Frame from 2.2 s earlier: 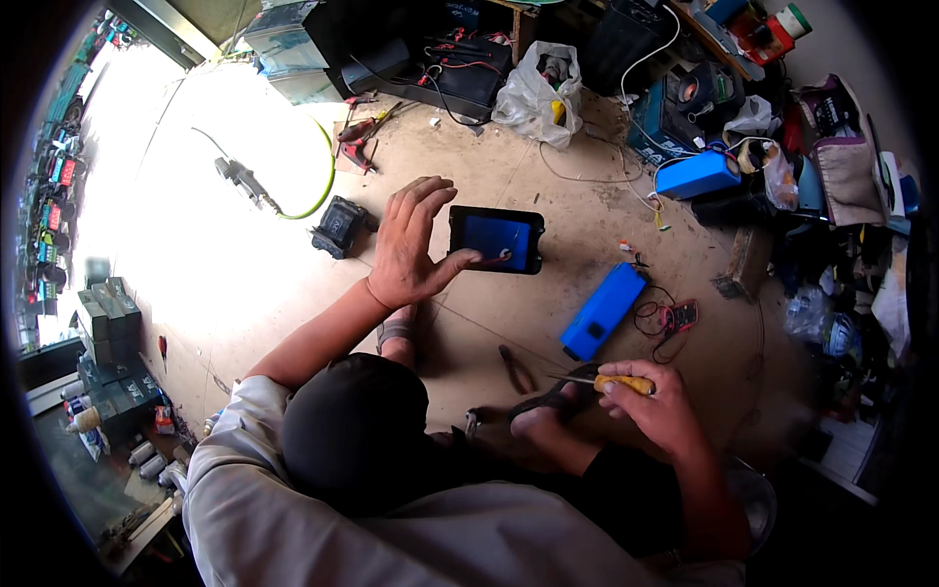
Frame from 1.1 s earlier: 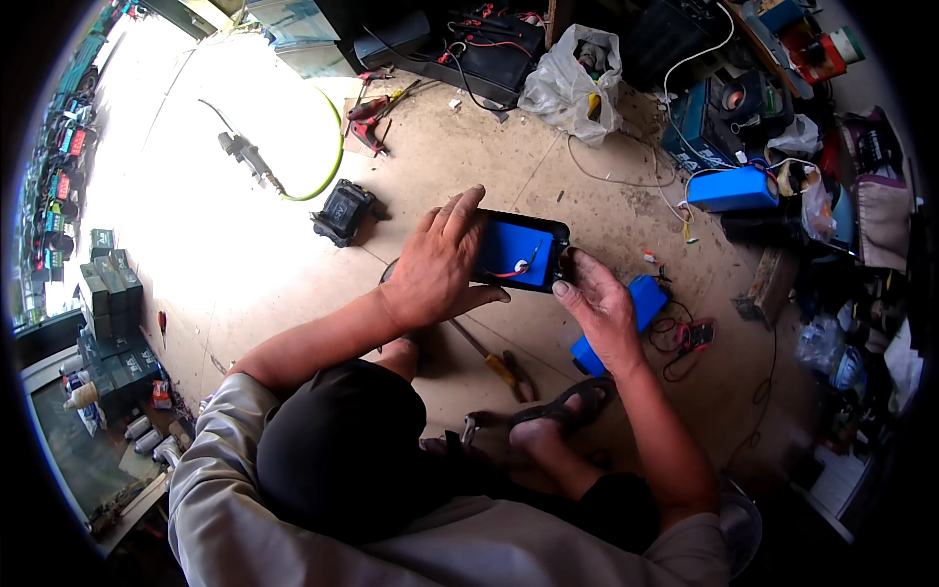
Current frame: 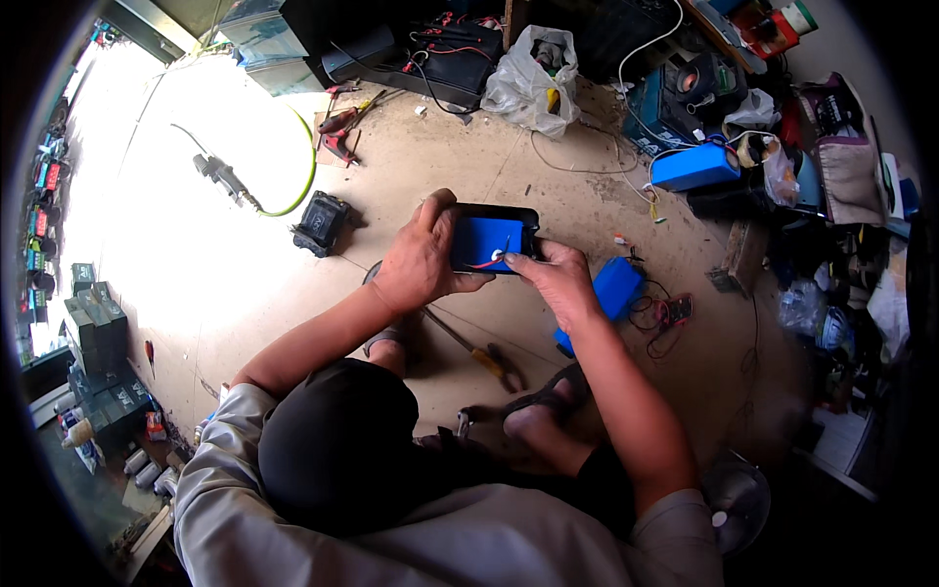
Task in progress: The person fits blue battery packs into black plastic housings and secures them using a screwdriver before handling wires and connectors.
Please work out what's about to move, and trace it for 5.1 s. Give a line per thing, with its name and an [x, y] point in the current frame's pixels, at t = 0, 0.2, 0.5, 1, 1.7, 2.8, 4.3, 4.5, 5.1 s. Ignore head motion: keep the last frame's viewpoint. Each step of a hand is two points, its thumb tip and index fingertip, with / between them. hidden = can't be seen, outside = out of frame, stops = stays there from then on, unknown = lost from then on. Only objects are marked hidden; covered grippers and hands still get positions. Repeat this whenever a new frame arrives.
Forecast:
left hand: [483, 277]/[462, 206] [479, 278]/[456, 204] [479, 290]/[457, 207] [466, 353]/[461, 297] [542, 389]/[559, 363] [562, 325]/[599, 293] [613, 343]/[627, 330] [571, 311]/[600, 291] [489, 228]/[476, 205]
right hand: [509, 255]/[510, 254] [535, 260]/[532, 256] [643, 273]/[641, 280] [624, 280]/[629, 288] [575, 336]/[594, 313] [574, 335]/[582, 320] [628, 324]/[623, 317] [652, 327]/[653, 308] [591, 318]/[595, 299]

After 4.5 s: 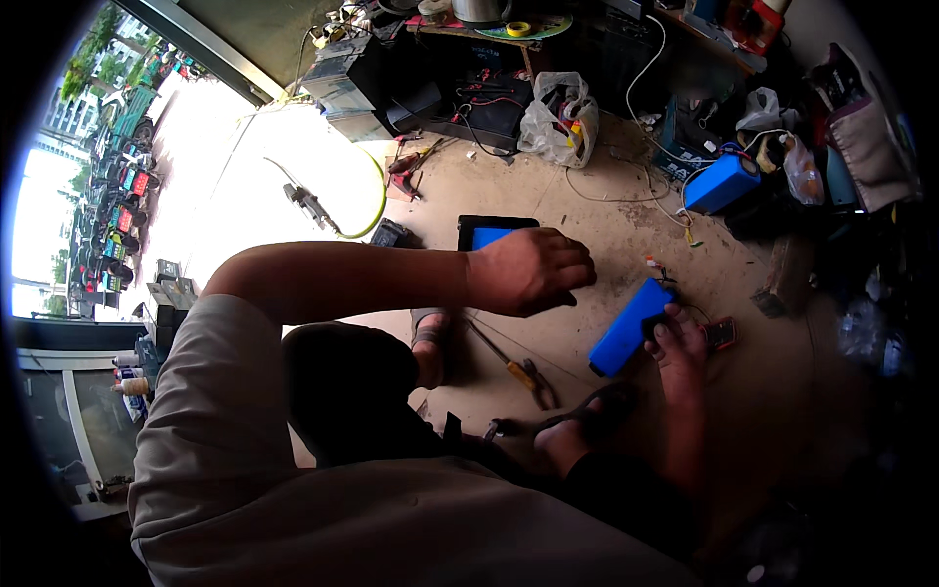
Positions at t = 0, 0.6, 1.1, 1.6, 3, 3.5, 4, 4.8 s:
black plastic housing with blue battery inside: [493, 232] [514, 249] [516, 250] [517, 248] [516, 251] [516, 250] [512, 249] [505, 247]
small black foam pad: hidden [578, 297] [546, 270] [529, 272] hidden hidden hidden hidden
left hand: [565, 300]/[587, 278] [513, 241]/[507, 225] [516, 231]/[506, 225] [516, 230]/[506, 226] [518, 238]/[505, 227] [517, 239]/[505, 227] [519, 238]/[508, 227] [494, 290]/[493, 216]
right hand: [661, 328]/[664, 310] [579, 302]/[586, 288] [538, 268]/[538, 257] [524, 272]/[523, 261] [533, 284]/[545, 226] [513, 289]/[506, 267] [518, 285]/[521, 247] [538, 290]/[543, 231]

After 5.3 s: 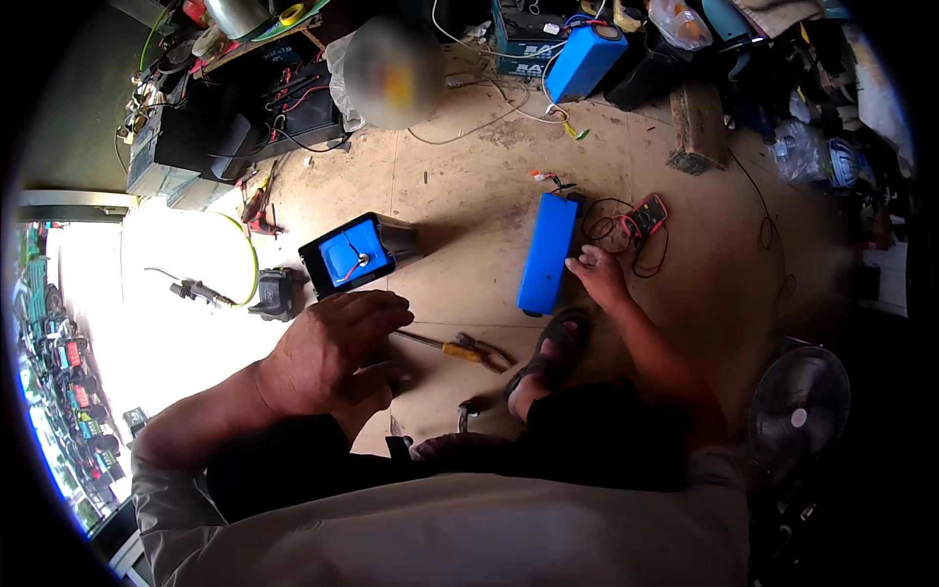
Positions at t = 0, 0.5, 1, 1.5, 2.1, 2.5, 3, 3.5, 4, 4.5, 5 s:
yellow-handled screwdriver: [442, 346] [442, 346] [442, 346] [442, 346] [442, 346] [442, 346] [442, 346] [442, 346] [442, 346] [469, 333] [508, 314]
long blue battery pack: [547, 254] [539, 248] [526, 257] [519, 257] [522, 262] [521, 264] [516, 252] [513, 238] [527, 249] stops
left hand: [396, 370]/[402, 316] [557, 265]/[514, 243] [527, 255]/[525, 252] [513, 247]/[519, 248] [521, 253]/[526, 256] [523, 256]/[524, 258] [529, 244]/[515, 240] [531, 253]/[500, 220] [514, 293]/[511, 283] [456, 304]/[454, 290] [344, 361]/[329, 341]
right hand: [567, 261]/[580, 249] [538, 285]/[546, 269] [537, 296]/[538, 274] [536, 298]/[540, 272] [545, 290]/[545, 282] [549, 290]/[544, 291] [595, 282]/[581, 283] [586, 280]/[578, 276] [524, 298]/[519, 294] [464, 368]/[454, 351] [532, 322]/[528, 304]

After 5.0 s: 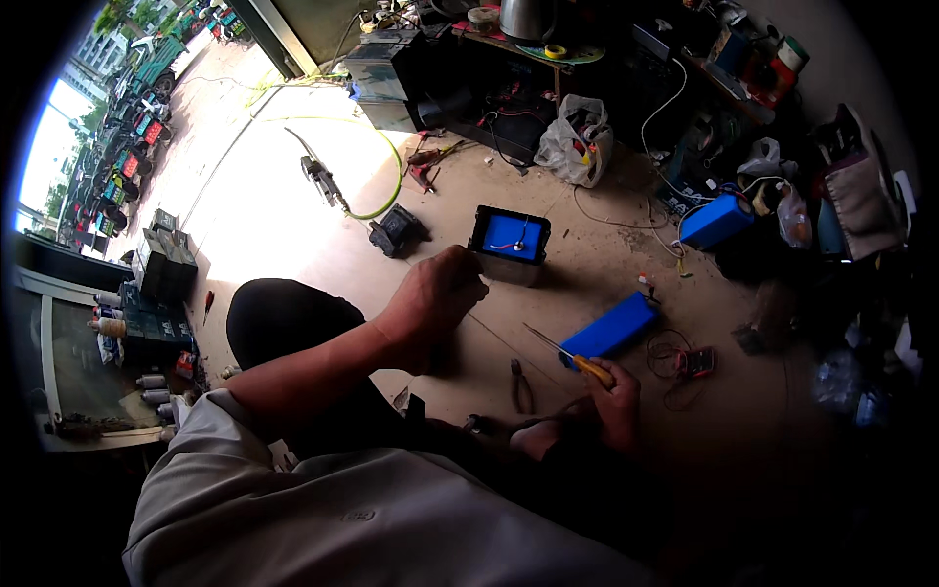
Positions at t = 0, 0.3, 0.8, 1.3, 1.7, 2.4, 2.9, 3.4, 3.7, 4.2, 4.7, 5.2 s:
yellow-handled screwdriver: [577, 360] [665, 315] [558, 222] [550, 173] [549, 207] [546, 199] [546, 203] [552, 204] [555, 206] [557, 208] stops
black plastic housing with blue battery inside: [509, 241] [509, 241] [527, 245] stops
left hand: [481, 290]/[476, 272] [470, 216]/[476, 210] [515, 215]/[514, 209] [519, 224]/[517, 213] [521, 228]/[519, 213] [516, 225]/[520, 207] [516, 224]/[519, 207] [511, 225]/[516, 211] [508, 228]/[518, 219] [513, 233]/[522, 222] [516, 239]/[530, 224] [522, 231]/[522, 224]
right hand: [588, 376]/[593, 362] [702, 325]/[704, 306] [608, 239]/[617, 225] [604, 169]/[598, 175] [601, 214]/[595, 217] [591, 199]/[584, 203] [587, 203]/[581, 207] [586, 209]/[580, 212] [586, 211]/[580, 214] [586, 214]/[581, 216] [599, 214]/[592, 217] [598, 214]/[591, 216]

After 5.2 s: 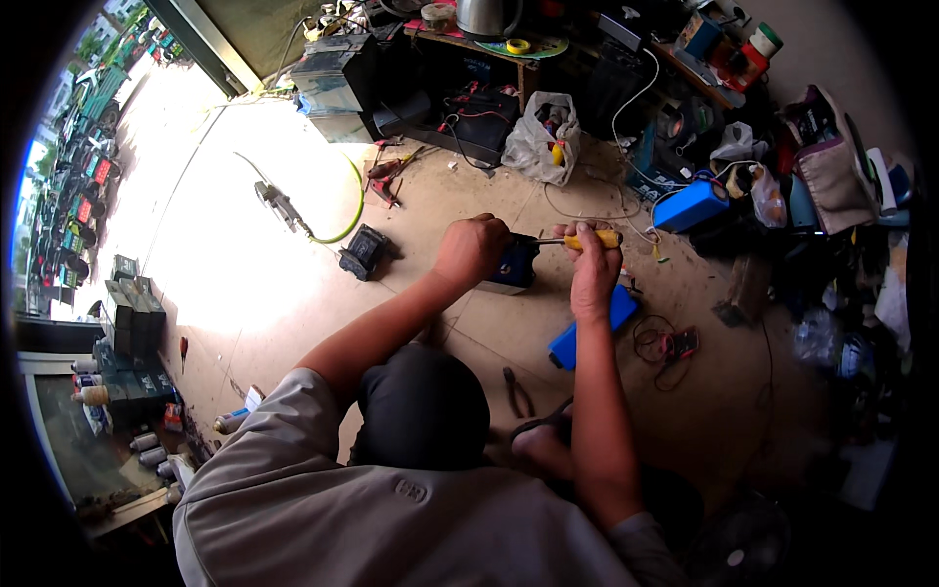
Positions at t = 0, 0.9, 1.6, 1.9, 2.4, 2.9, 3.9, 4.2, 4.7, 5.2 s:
yellow-handled screwdriver: [563, 241] [562, 239] [559, 240] [559, 240] [587, 241] [580, 332] [492, 364] stops
right hand: [584, 227]/[577, 229] [583, 228]/[576, 230] [582, 228]/[576, 229] [582, 227]/[575, 228] [619, 217]/[610, 218] [598, 288]/[597, 298] [517, 246]/[516, 237] stops

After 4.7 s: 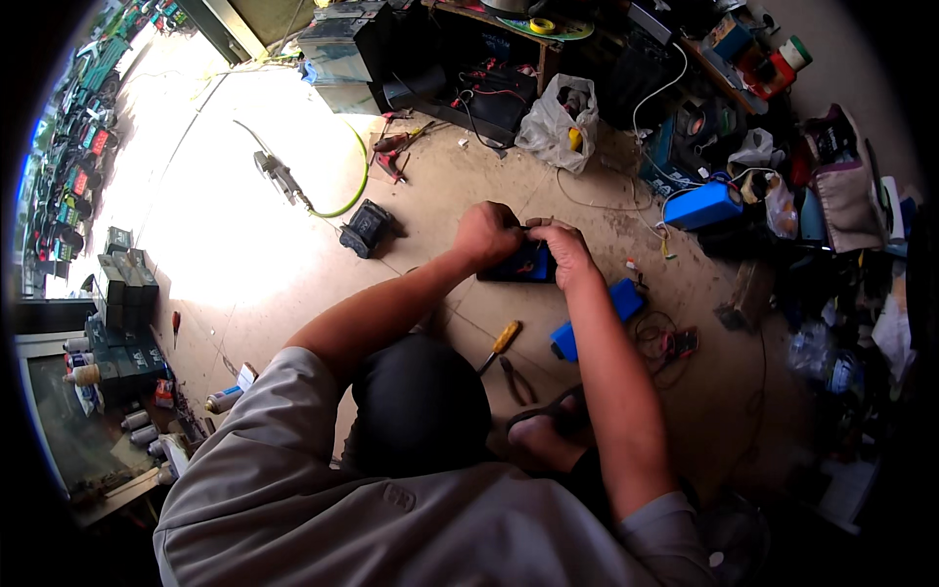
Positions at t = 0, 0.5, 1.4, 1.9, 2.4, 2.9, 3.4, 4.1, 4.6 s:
yellow-handled screwdriver: [494, 351] [494, 351] [494, 351] [494, 351] [494, 351] [493, 360] [657, 320] [587, 279] [588, 260]
left hand: [516, 232]/[510, 227] [523, 234]/[512, 228] [491, 250]/[504, 220] [482, 256]/[503, 233] [484, 251]/[502, 228] [505, 250]/[504, 217] [520, 241]/[506, 231] stops
right hand: [529, 233]/[525, 222] [532, 234]/[525, 222] [545, 267]/[545, 240] [541, 258]/[544, 251] [556, 303]/[559, 300] [503, 351]/[502, 345] [662, 351]/[660, 321] [615, 311]/[610, 287] [619, 277]/[608, 263]

